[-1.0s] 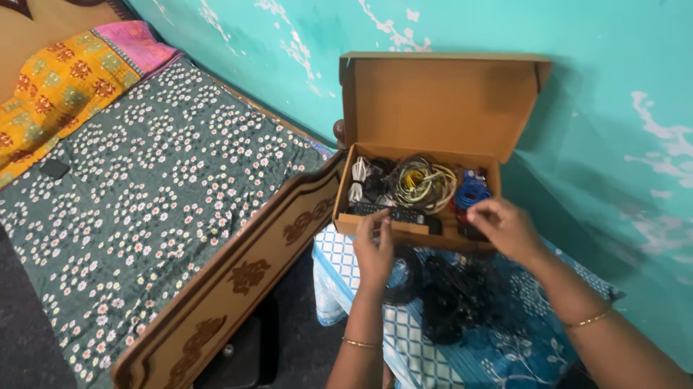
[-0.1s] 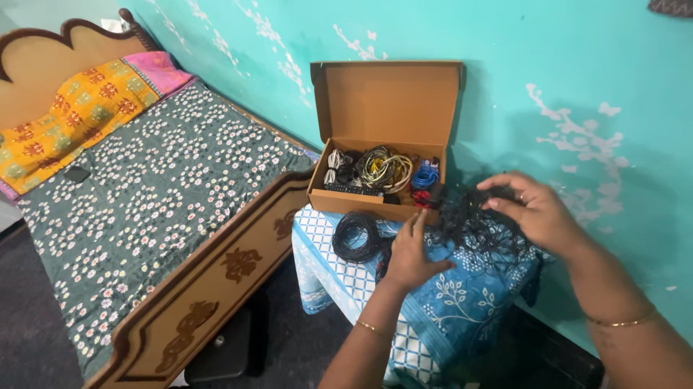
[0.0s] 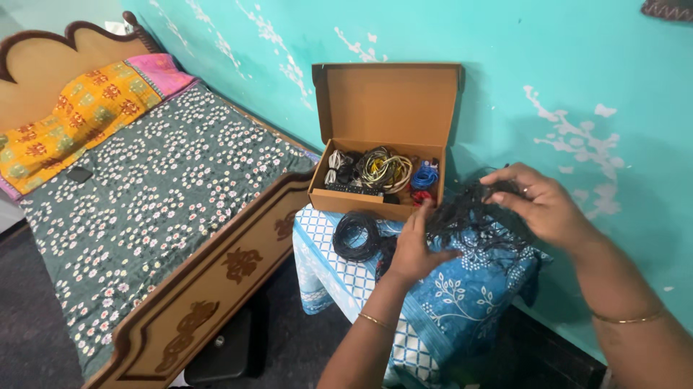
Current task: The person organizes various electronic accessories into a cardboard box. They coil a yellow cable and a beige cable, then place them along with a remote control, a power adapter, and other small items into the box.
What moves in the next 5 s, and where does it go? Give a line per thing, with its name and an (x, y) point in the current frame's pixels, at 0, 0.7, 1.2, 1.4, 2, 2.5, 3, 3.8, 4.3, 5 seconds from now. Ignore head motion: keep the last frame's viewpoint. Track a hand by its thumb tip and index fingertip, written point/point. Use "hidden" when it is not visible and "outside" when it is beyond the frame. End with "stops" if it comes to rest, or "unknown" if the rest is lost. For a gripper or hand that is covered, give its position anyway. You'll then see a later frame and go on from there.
tangled black cable with power adapter: (472, 214) (400, 139) (370, 59) (426, 66) (253, 175) (233, 273) (107, 281) (283, 130) (98, 260) (160, 315)
left hand: (458, 255)/(427, 199) (391, 118)/(394, 121) (355, 31)/(366, 46) (403, 35)/(411, 48) (214, 151)/(236, 157) (178, 266)/(162, 260) (190, 298)/(168, 240) (206, 276)/(193, 256) (96, 206)/(117, 231) outside
right hand: (495, 197)/(485, 182) (524, 204)/(523, 196) (494, 238)/(513, 229) (479, 217)/(483, 169) (390, 184)/(381, 202) (223, 219)/(227, 222) (53, 117)/(61, 133) (252, 105)/(255, 96) (253, 207)/(253, 180) (300, 315)/(317, 311)

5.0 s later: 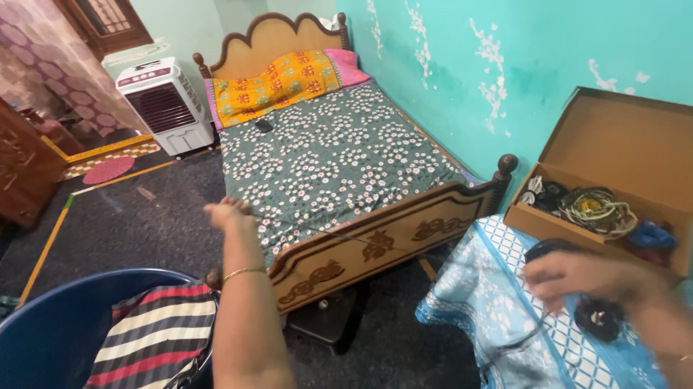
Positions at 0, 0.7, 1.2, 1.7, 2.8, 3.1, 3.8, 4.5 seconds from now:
tangled black cable with power adapter: (379, 243) (482, 217) (484, 218) (486, 212) (516, 239) (513, 222) (558, 191) (522, 240)
left hand: (204, 206)/(227, 198) (499, 218)/(468, 159) (496, 211)/(466, 186) (468, 202)/(463, 206) (492, 227)/(491, 208) (463, 207)/(462, 208) (491, 236)/(480, 238) (502, 268)/(482, 274)
right hand: (531, 297)/(538, 303) (513, 167)/(499, 170) (489, 173)/(478, 173) (486, 224)/(485, 216) (501, 212)/(502, 204) (528, 233)/(523, 232) (583, 171)/(576, 169) (528, 207)/(520, 211)

